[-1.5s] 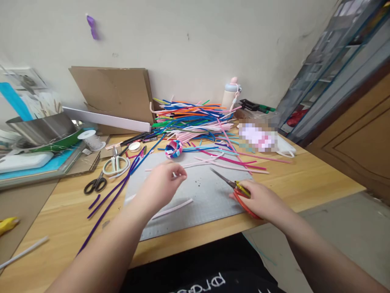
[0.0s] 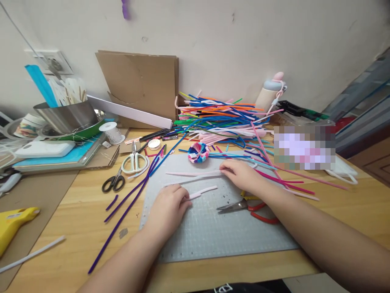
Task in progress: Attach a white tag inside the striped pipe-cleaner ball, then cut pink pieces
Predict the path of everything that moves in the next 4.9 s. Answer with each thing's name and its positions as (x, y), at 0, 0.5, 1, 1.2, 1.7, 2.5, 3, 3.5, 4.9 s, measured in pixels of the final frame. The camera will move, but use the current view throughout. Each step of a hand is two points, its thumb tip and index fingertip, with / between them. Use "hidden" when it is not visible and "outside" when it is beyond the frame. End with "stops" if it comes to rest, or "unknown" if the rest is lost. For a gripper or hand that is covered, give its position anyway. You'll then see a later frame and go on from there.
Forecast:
long pale pink pipe cleaner: (206, 173) (215, 180) (210, 260) (199, 253) (179, 257) (179, 257) (185, 251) (190, 255) (190, 255)
short pale pink pipe cleaner piece: (193, 196) (183, 199) stops
left hand: (189, 201)/(188, 201) (184, 192)/(185, 183) (182, 271)/(194, 263) (139, 291)/(146, 289) outside/(138, 272) outside/(132, 267) (140, 288)/(139, 263) stops
right hand: (222, 171)/(221, 173) (242, 178)/(236, 180) (217, 269)/(199, 267) (200, 262)/(185, 257) (183, 263)/(171, 260) (183, 264)/(172, 263) (198, 254)/(186, 257) (205, 256)/(195, 262) (204, 262)/(204, 267)

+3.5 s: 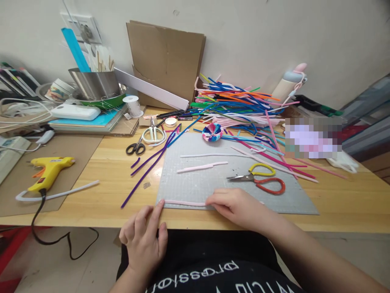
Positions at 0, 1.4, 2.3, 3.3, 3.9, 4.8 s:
red and yellow handled scissors: (252, 177) (252, 177) (252, 177) (252, 177) (252, 175) (280, 175)
long pale pink pipe cleaner: (202, 204) (202, 204) (197, 203) (232, 196) (242, 146) (225, 131)
left hand: (161, 221)/(162, 202) (161, 220)/(162, 202) (162, 220)/(162, 203) (218, 196)/(223, 192) (237, 152)/(236, 153) (223, 141)/(222, 142)
right hand: (216, 204)/(206, 208) (215, 207)/(214, 213) (210, 203)/(211, 207) (233, 193)/(234, 196) (263, 186)/(256, 181) (288, 188)/(271, 187)

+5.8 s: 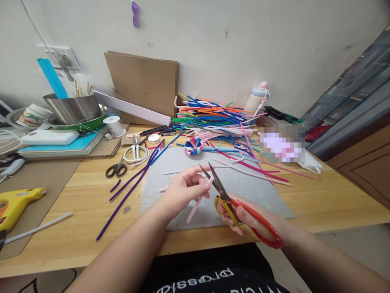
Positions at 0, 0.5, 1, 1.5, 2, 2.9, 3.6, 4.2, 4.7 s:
red and yellow handled scissors: (228, 201) (228, 204) (225, 207) (229, 204) (227, 190) (233, 183) (238, 177) stops
long pale pink pipe cleaner: (209, 182) (212, 186) (211, 188) (211, 200) (219, 205) (227, 194) (180, 192) (208, 205) (209, 211)
short pale pink pipe cleaner piece: hidden hidden hidden hidden (189, 197) (195, 173) (186, 184) (179, 193) (179, 193)
left hand: (214, 185)/(214, 174) (215, 188)/(209, 190) (215, 190)/(209, 192) (215, 187)/(209, 187) (207, 175)/(206, 178) (202, 174)/(202, 170) (176, 193)/(172, 196) (186, 223)/(180, 226) (189, 223)/(190, 238)
right hand: (237, 207)/(223, 216) (242, 212)/(223, 222) (233, 212)/(221, 227) (239, 204)/(230, 222) (211, 199)/(217, 196) (219, 193)/(224, 189) (234, 182)/(235, 182) (211, 201)/(203, 201) (209, 210)/(205, 213)

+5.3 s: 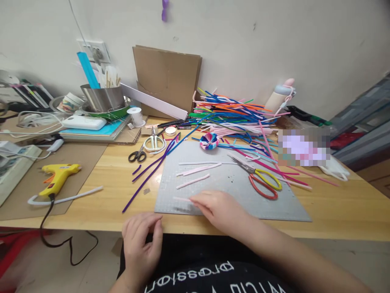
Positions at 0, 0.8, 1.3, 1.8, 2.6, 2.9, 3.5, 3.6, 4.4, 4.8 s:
long pale pink pipe cleaner: (190, 201) (172, 210) (171, 209) (184, 207) (188, 209) (189, 209) (189, 209) (189, 209) (239, 196) (239, 184)
left hand: (158, 222)/(162, 221) (154, 224)/(159, 214) (154, 223)/(160, 209) (154, 223)/(159, 208) (154, 222)/(159, 207) (154, 221)/(159, 207) (155, 221)/(159, 207) (155, 222)/(159, 208) (236, 198)/(237, 199) (243, 185)/(237, 188)
right hand: (197, 203)/(191, 205) (179, 212)/(172, 212) (179, 212)/(172, 213) (209, 206)/(207, 209) (218, 210)/(214, 215) (220, 211)/(213, 215) (221, 211)/(220, 216) (221, 211)/(220, 215) (245, 197)/(242, 201) (258, 180)/(257, 176)

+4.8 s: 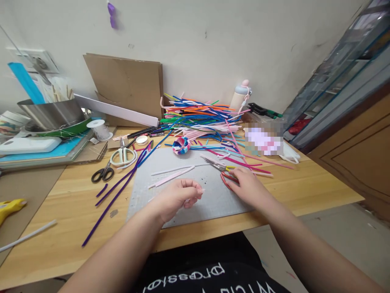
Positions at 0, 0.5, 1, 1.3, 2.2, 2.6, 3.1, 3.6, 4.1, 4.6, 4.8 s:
red and yellow handled scissors: (225, 169) (225, 172) (218, 196) (212, 198) (218, 206) (215, 204) (212, 204) (224, 193) (220, 187) (212, 178) (212, 178)
long pale pink pipe cleaner: (202, 191) (197, 188) (194, 181) (193, 183) (199, 186) (196, 184) (194, 182) (189, 175) (183, 172) hidden hidden
bunch of pale pink pipe cleaner pieces: hidden hidden hidden hidden hidden hidden hidden hidden hidden (182, 178) (179, 165)
left hand: (205, 192)/(201, 195) (200, 188)/(196, 193) (196, 182)/(194, 186) (198, 187)/(196, 187) (204, 190)/(200, 191) (202, 191)/(200, 190) (201, 189)/(199, 189) (193, 184)/(191, 187) (180, 168)/(182, 168) (174, 184)/(173, 186) (172, 172)/(172, 177)
right hand: (228, 179)/(227, 175) (231, 180)/(229, 175) (214, 213)/(217, 194) (204, 213)/(215, 200) (209, 212)/(217, 206) (206, 210)/(218, 202) (207, 207)/(219, 207) (215, 193)/(227, 198) (227, 189)/(226, 185) (194, 174)/(196, 174) (199, 152)/(198, 154)

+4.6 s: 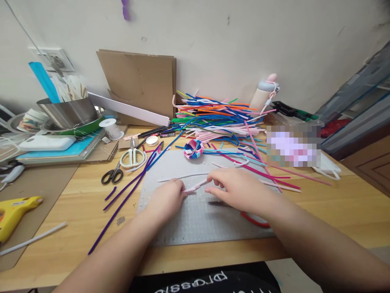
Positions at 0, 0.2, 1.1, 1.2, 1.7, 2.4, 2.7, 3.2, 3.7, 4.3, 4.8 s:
bunch of pale pink pipe cleaner pieces: (194, 188) (191, 174) (191, 178) (193, 174) (196, 173) (204, 171) (204, 172) (201, 173) (203, 168) (204, 172) (204, 168)
left hand: (185, 194)/(183, 195) (183, 182)/(183, 186) (192, 194)/(201, 195) (194, 193)/(201, 192) (197, 192)/(199, 197) (192, 199)/(195, 188) (195, 199)/(197, 192) (197, 195)/(197, 195) (196, 191)/(197, 191) (195, 193)/(201, 196) (196, 192)/(198, 199)
right hand: (208, 187)/(210, 187) (217, 163)/(215, 165) (188, 192)/(187, 190) (191, 188)/(189, 189) (191, 188)/(187, 181) (197, 178)/(198, 179) (196, 184)/(197, 183) (195, 188)/(193, 188) (194, 186)/(194, 183) (192, 188)/(191, 187) (193, 182)/(191, 179)

